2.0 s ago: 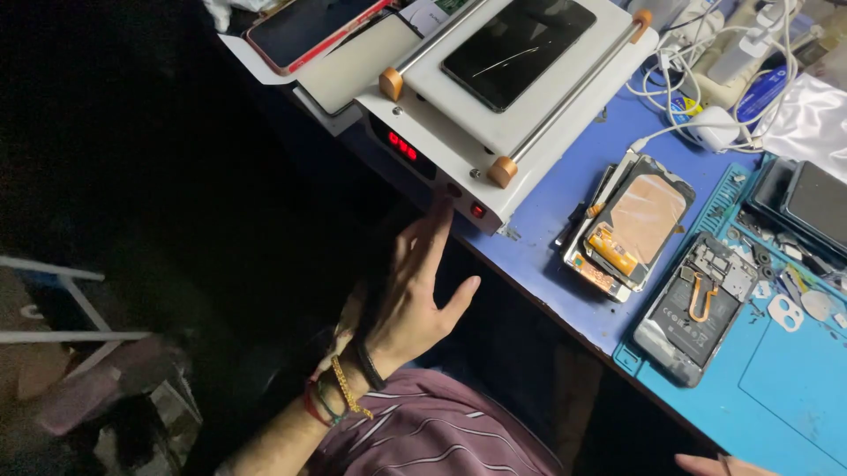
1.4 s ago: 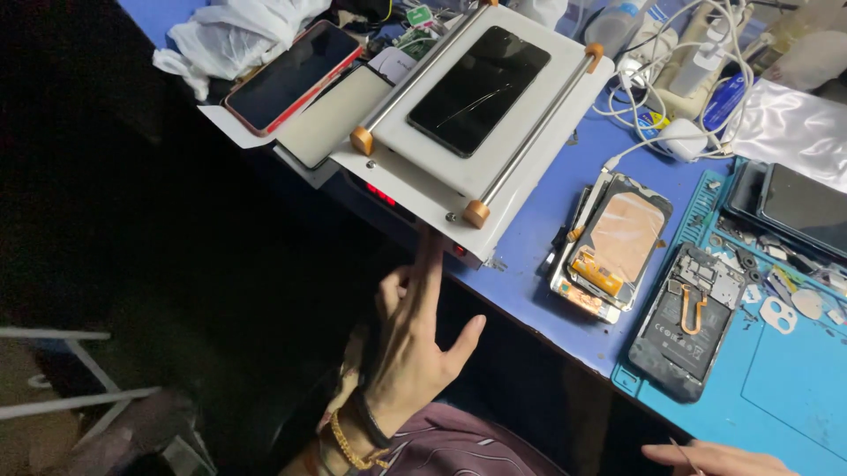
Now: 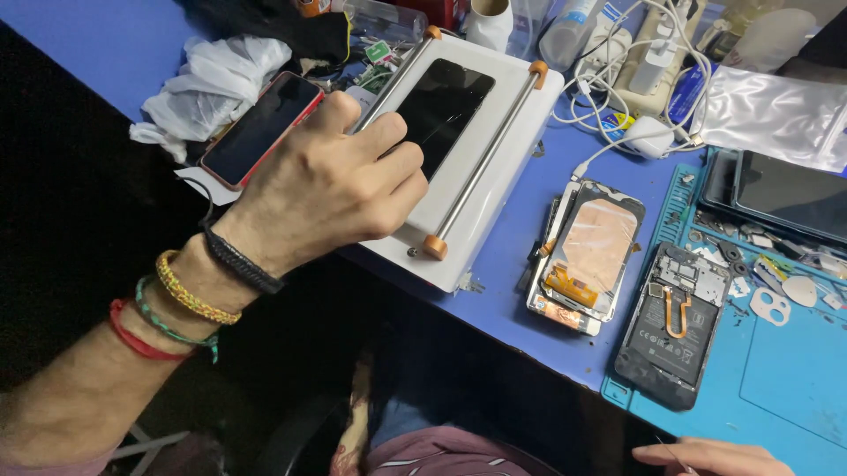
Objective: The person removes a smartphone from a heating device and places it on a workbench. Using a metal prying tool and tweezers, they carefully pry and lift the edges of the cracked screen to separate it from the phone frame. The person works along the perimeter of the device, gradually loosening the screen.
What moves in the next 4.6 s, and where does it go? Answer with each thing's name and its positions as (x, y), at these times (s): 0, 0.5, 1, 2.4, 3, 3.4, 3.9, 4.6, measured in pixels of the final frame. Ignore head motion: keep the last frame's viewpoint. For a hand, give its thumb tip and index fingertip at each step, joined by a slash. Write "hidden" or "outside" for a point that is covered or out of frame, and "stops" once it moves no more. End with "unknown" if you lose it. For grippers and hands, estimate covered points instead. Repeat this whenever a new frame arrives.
thin metal prying tool: (675, 460) (609, 364) (496, 201) (434, 201) (435, 200) (463, 208) (470, 181) (478, 136)
left hand: (402, 142)/(384, 191) (395, 127)/(378, 181) (393, 133)/(384, 170) (322, 133)/(360, 98) (302, 133)/(357, 121) (338, 157)/(347, 132) (344, 142)/(357, 134) (338, 152)/(350, 124)
right hand: (665, 461)/(628, 459) (672, 411)/(656, 433) (547, 259)/(526, 250) (477, 233)/(447, 228) (479, 234)/(444, 219) (510, 257)/(481, 239) (525, 214)/(488, 207) (508, 164)/(482, 158)

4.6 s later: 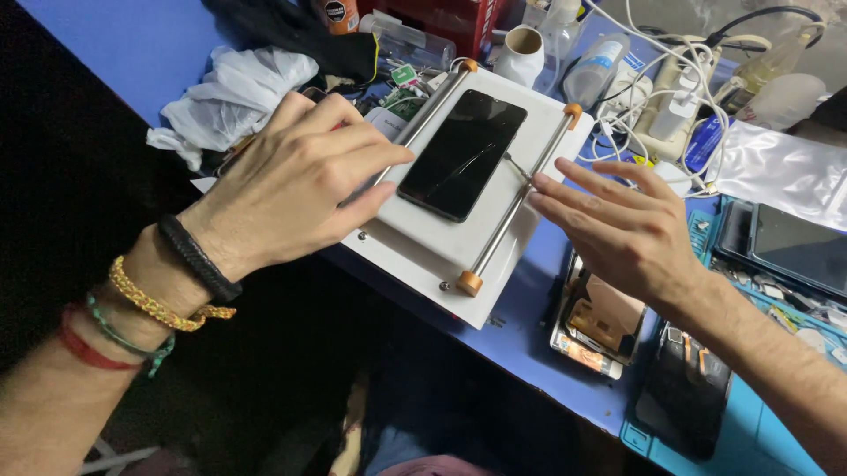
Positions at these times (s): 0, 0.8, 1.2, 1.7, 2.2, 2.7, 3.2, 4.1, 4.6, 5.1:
black smartphone with cracked screen: (462, 155) (462, 155) (480, 154) (524, 131) (513, 136) (648, 288) outside outside stops
thin metal prying tool: (528, 177) (510, 237) (514, 238) (601, 205) (568, 211) (796, 466) outside outside outside outside
left hand: (388, 184)/(402, 157) (421, 228)/(440, 162) (437, 200)/(448, 190) (506, 137)/(500, 146) (523, 145)/(521, 125) (573, 352)/(671, 323) outside unknown
right hand: (556, 207)/(531, 199) (542, 282)/(509, 263) (544, 282)/(516, 264) (596, 216)/(583, 192) (571, 138)/(586, 130) (738, 353)/(765, 326) outside outside outside outside

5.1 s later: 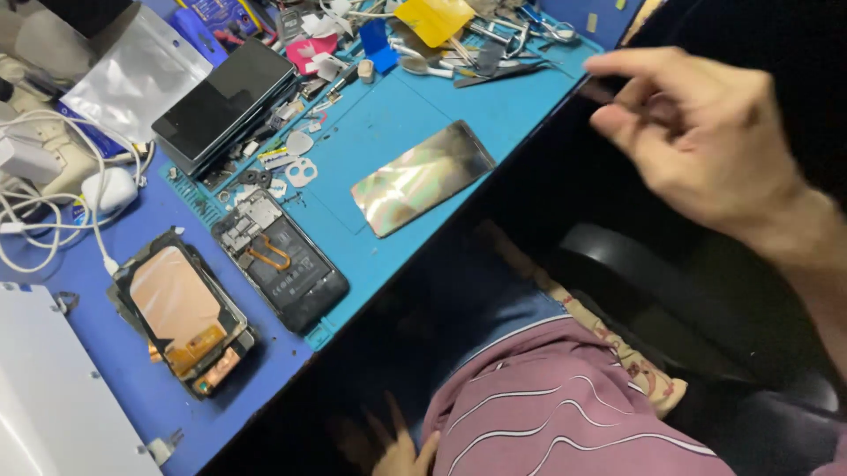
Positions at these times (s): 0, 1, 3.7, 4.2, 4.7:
black smartphone with cracked screen: (422, 177) (439, 161) (345, 199) (346, 191) (397, 113)
thin metal prying tool: (622, 104) outside hidden hidden hidden
left hand: (434, 451)/(389, 416) (510, 162)/(456, 74) (312, 228)/(287, 202) (327, 223)/(239, 177) (443, 112)/(347, 54)
right hand: (610, 101)/(597, 64) (532, 2)/(528, 0) unknown

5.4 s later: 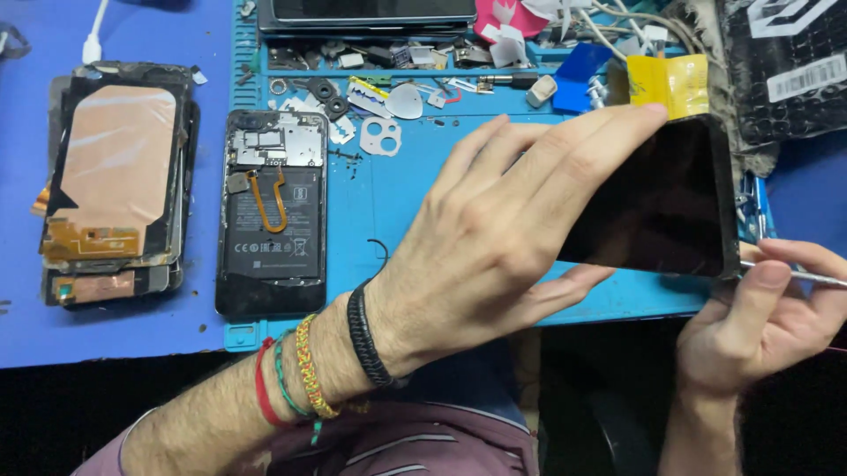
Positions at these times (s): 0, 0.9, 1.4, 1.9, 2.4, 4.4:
black smartphone with cracked screen: (642, 205) (506, 246) (493, 239) (510, 239) (516, 257) (524, 257)
thin metal prying tool: (801, 275) (720, 262) (703, 263) (668, 312) (638, 353) (696, 356)
left hand: (615, 268)/(647, 116) (508, 296)/(553, 168) (525, 302)/(565, 186) (521, 305)/(538, 214) (482, 256)/(487, 199) (526, 339)/(514, 239)
right hand: (782, 265)/(775, 255) (769, 265)/(753, 249) (706, 257)/(734, 239) (687, 337)/(708, 340) (694, 387)/(668, 352) (730, 348)/(692, 332)

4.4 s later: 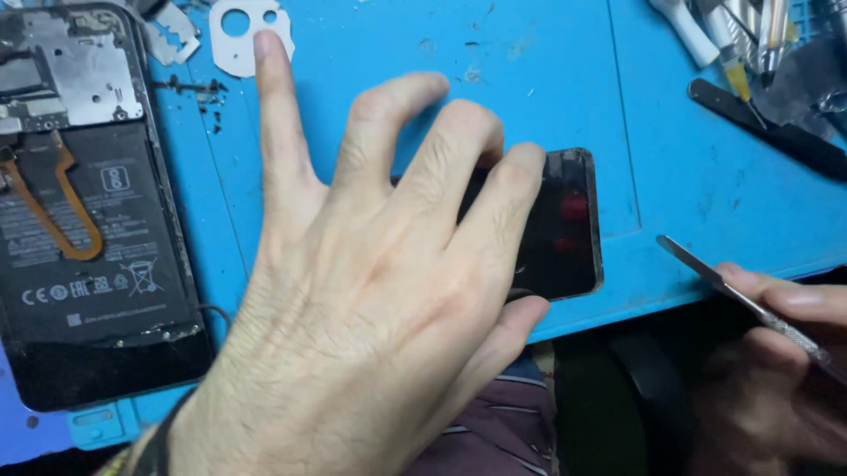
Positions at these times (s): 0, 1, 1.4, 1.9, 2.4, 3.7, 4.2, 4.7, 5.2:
black smartphone with cracked screen: (523, 235) (511, 256) (503, 260) stops
thin metal prying tool: (765, 313) (689, 188) (691, 203) (689, 197) (700, 192) (706, 207) (709, 210) (724, 202) (723, 195)
left hand: (534, 357)/(503, 214) (541, 305)/(530, 172) (545, 309)/(532, 178) (527, 284)/(529, 190) (535, 315)/(529, 194) (543, 329)/(522, 206) (542, 308)/(528, 205) (558, 320)/(533, 194) (534, 282)/(532, 197)
right hand: (824, 303)/(759, 278) (705, 173)/(722, 151) (701, 189)/(712, 180) (689, 192)/(733, 171) (695, 179)/(732, 176) (691, 191)/(738, 200) (675, 183)/(693, 217) (670, 179)/(716, 207) (662, 168)/(676, 196)

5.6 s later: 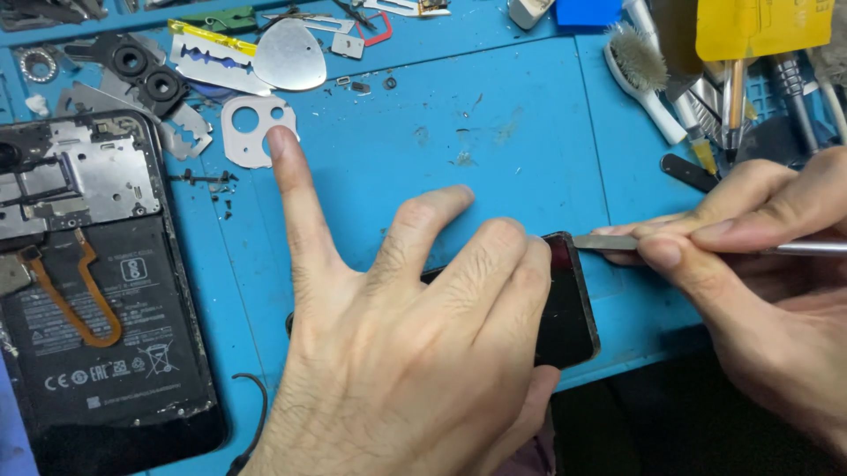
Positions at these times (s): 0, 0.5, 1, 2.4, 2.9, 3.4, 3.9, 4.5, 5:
left hand: (527, 341)/(513, 263) (531, 355)/(530, 244) (530, 351)/(515, 263) (524, 334)/(506, 275) (525, 334)/(507, 265) (531, 362)/(514, 256) (533, 366)/(525, 247) (531, 363)/(511, 262) (488, 284)/(498, 290)
right hand: (649, 223)/(669, 253) (628, 221)/(670, 237) (627, 223)/(631, 233) (625, 217)/(624, 238) (626, 224)/(633, 244) (620, 223)/(653, 234) (619, 221)/(662, 253) (631, 224)/(710, 233) (635, 222)/(620, 240)

